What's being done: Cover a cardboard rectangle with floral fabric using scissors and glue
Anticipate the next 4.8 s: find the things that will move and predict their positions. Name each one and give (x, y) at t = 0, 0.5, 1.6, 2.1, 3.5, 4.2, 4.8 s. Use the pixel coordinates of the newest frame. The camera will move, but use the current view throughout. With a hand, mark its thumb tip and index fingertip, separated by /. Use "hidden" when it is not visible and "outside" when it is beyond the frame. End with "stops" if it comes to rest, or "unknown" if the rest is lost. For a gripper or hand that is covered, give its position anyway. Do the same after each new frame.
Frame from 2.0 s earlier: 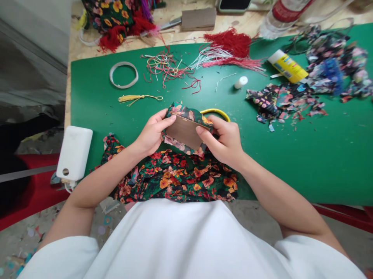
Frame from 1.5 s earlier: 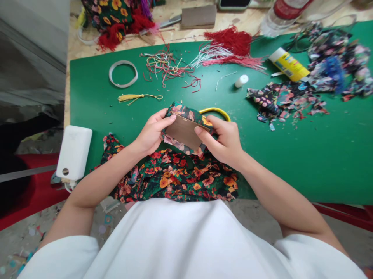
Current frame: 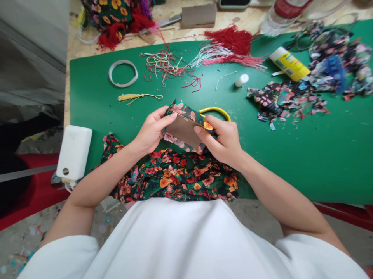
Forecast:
brown cardboard rectangle with floral fabric: (185, 129) (185, 130) (194, 117) (188, 109) (185, 113) stops
left hand: (181, 111)/(180, 110) (181, 110)/(178, 113) (183, 116)/(178, 110) (178, 107)/(171, 107) (174, 112)/(173, 110) stops
right hand: (195, 127)/(211, 136) (195, 127)/(208, 136) (216, 111)/(223, 128) (195, 127)/(209, 136) (193, 129)/(208, 137) (193, 129)/(206, 137) (195, 125)/(208, 137)

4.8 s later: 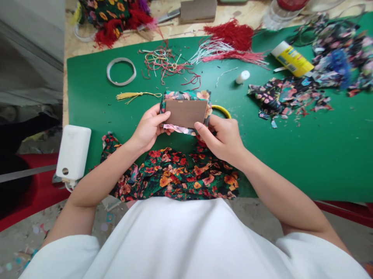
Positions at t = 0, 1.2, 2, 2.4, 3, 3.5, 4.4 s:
brown cardboard rectangle with floral fabric: (185, 112) (188, 111) (181, 110) (186, 111) (188, 118) (177, 96) (196, 172)
scissors with yellow and red handles: (219, 109) (219, 109) (219, 109) (219, 109) (219, 109) (219, 109) (174, 108)
left hand: (175, 112)/(174, 108) (173, 113)/(178, 107) (169, 104)/(171, 103) (176, 105)/(174, 106) (176, 106)/(175, 106) (159, 93)/(163, 92) (196, 155)/(197, 153)
right hand: (195, 124)/(208, 135) (199, 118)/(208, 135) (193, 123)/(205, 137) (194, 123)/(203, 134) (199, 119)/(208, 133) (203, 117)/(208, 123) (180, 115)/(179, 105)

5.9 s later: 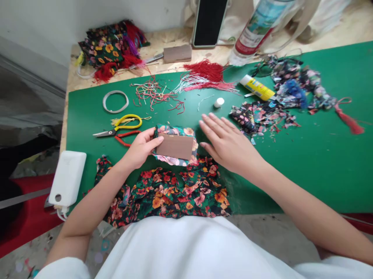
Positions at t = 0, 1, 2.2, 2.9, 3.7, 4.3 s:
brown cardboard rectangle with floral fabric: (175, 146) (186, 133) (187, 138) stops
small white glue stick: (219, 103) (219, 103) (219, 103) (229, 111) (204, 133) (203, 133)
left hand: (166, 137)/(167, 133) (172, 141)/(176, 127) (172, 148)/(171, 134) (170, 151)/(169, 135) (171, 157)/(186, 148) (179, 162)/(191, 147)
right hand: (202, 143)/(198, 123) (201, 137)/(200, 122) (213, 121)/(212, 113) (217, 121)/(215, 117) (199, 137)/(202, 132) (201, 136)/(204, 136)

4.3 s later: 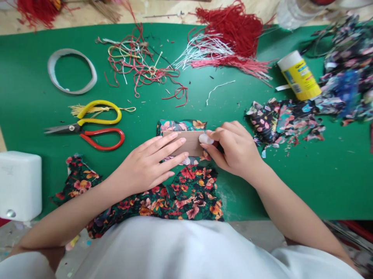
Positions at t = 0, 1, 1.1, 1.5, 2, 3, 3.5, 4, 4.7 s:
small white glue stick: (206, 139) (201, 156) (205, 164) (204, 134) (202, 147) (203, 146) (225, 138) (228, 114) (227, 115)
right hand: (203, 143)/(207, 142) (198, 160)/(201, 161) (201, 164)/(204, 162) (202, 138)/(199, 130) (199, 150)/(198, 145) (199, 149)/(197, 143) (216, 144)/(231, 136) (223, 119)/(225, 106) (208, 142)/(209, 141)

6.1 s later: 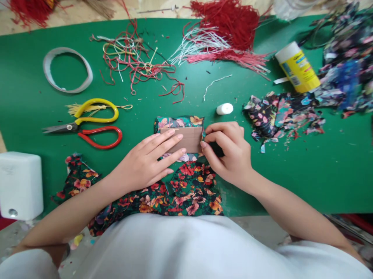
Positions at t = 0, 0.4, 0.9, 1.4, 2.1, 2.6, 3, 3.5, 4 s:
brown cardboard rectangle with floral fabric: (182, 139) (186, 137) (197, 141) (181, 170) (172, 188) (174, 178) (176, 178) (177, 179) (176, 176)
left hand: (170, 168)/(184, 150) (169, 168)/(183, 150) (169, 171)/(180, 154) (176, 170)/(175, 161) (174, 171)/(180, 173) (163, 153)/(166, 164) (162, 155)/(159, 172) (169, 160)/(160, 174) (161, 153)/(153, 168)
right hand: (203, 142)/(206, 145) (207, 146)/(213, 139) (202, 150)/(230, 127) (188, 171)/(191, 144) (187, 184)/(191, 187) (184, 175)/(198, 180) (184, 175)/(184, 178) (183, 175)/(191, 181) (184, 172)/(199, 177)

